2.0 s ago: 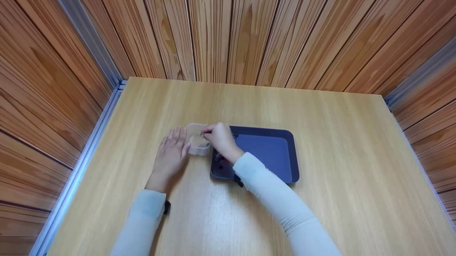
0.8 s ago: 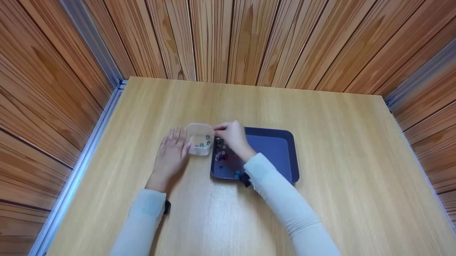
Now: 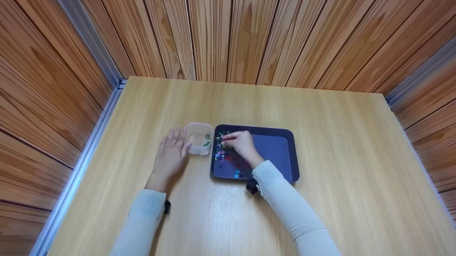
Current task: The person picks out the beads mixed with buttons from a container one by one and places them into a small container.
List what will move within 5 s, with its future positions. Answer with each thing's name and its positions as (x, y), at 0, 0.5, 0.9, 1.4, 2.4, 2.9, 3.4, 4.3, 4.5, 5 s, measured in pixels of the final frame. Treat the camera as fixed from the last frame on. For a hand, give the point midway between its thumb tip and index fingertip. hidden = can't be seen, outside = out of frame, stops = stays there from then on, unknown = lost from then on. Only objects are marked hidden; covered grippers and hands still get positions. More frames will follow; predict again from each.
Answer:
green glass bead: hidden hidden hidden (219, 148) (216, 138) (211, 130) (206, 129) (202, 135) stops
right hand: (225, 142) (223, 147) (222, 149) (220, 149) (222, 138) (217, 131) (209, 131) (205, 136) (205, 134) (219, 129)

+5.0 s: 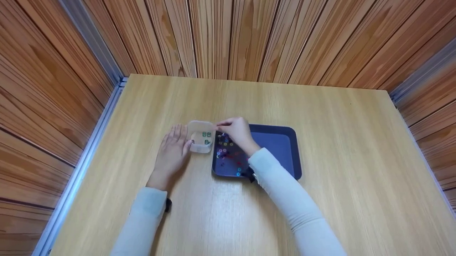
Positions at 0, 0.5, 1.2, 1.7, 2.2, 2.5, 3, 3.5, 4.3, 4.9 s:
dark green glass bead: hidden hidden hidden hidden hidden hidden (234, 136) (232, 127) (215, 123) (205, 131)
right hand: (220, 127) (234, 124) (238, 127) (234, 131) (237, 136) (237, 137) (238, 139) (237, 127) (221, 122) (208, 133)

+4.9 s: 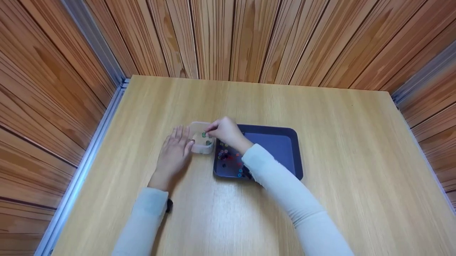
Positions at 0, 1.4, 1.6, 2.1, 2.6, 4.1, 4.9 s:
dark green glass bead: (207, 132) (208, 143) stops
green glass bead: hidden hidden hidden hidden hidden (229, 138) (229, 125)
right hand: (210, 133) (223, 131) (227, 130) (234, 128) (236, 132) (232, 140) (233, 125)

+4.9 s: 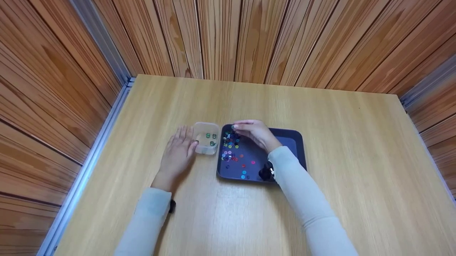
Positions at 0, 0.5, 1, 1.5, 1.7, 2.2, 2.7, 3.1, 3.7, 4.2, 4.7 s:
green glass bead: (233, 127) (224, 126) (213, 130) (208, 132) (208, 134) (208, 136) (201, 142) stops
right hand: (237, 126) (229, 125) (217, 131) (212, 134) (212, 136) (213, 136) (233, 124) (247, 124) (252, 130) (250, 134) (250, 136)

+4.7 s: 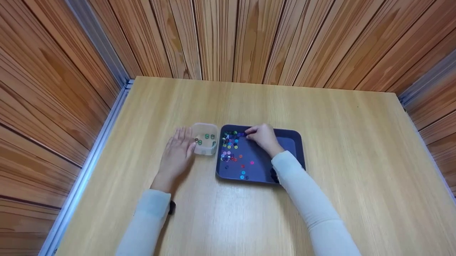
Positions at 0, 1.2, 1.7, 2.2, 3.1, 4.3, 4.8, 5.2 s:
dark brownish glass bead: (246, 135) (240, 129) (228, 127) (211, 131) (212, 134) hidden hidden hidden
right hand: (249, 136) (244, 128) (233, 127) (215, 132) (215, 132) (246, 130) (246, 133) (245, 135)

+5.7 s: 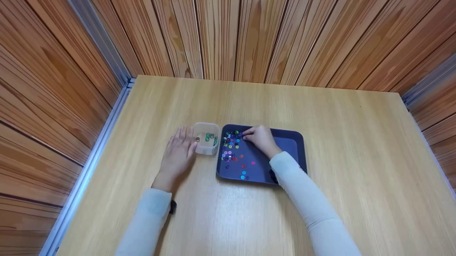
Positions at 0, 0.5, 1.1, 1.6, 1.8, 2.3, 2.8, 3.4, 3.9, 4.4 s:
purple glass bead: (242, 136) (240, 127) (226, 125) (213, 130) (211, 133) (210, 137) (200, 138) stops
right hand: (246, 137) (244, 126) (232, 125) (217, 130) (216, 134) (214, 137) (226, 126) (237, 129) (237, 135) (233, 140)

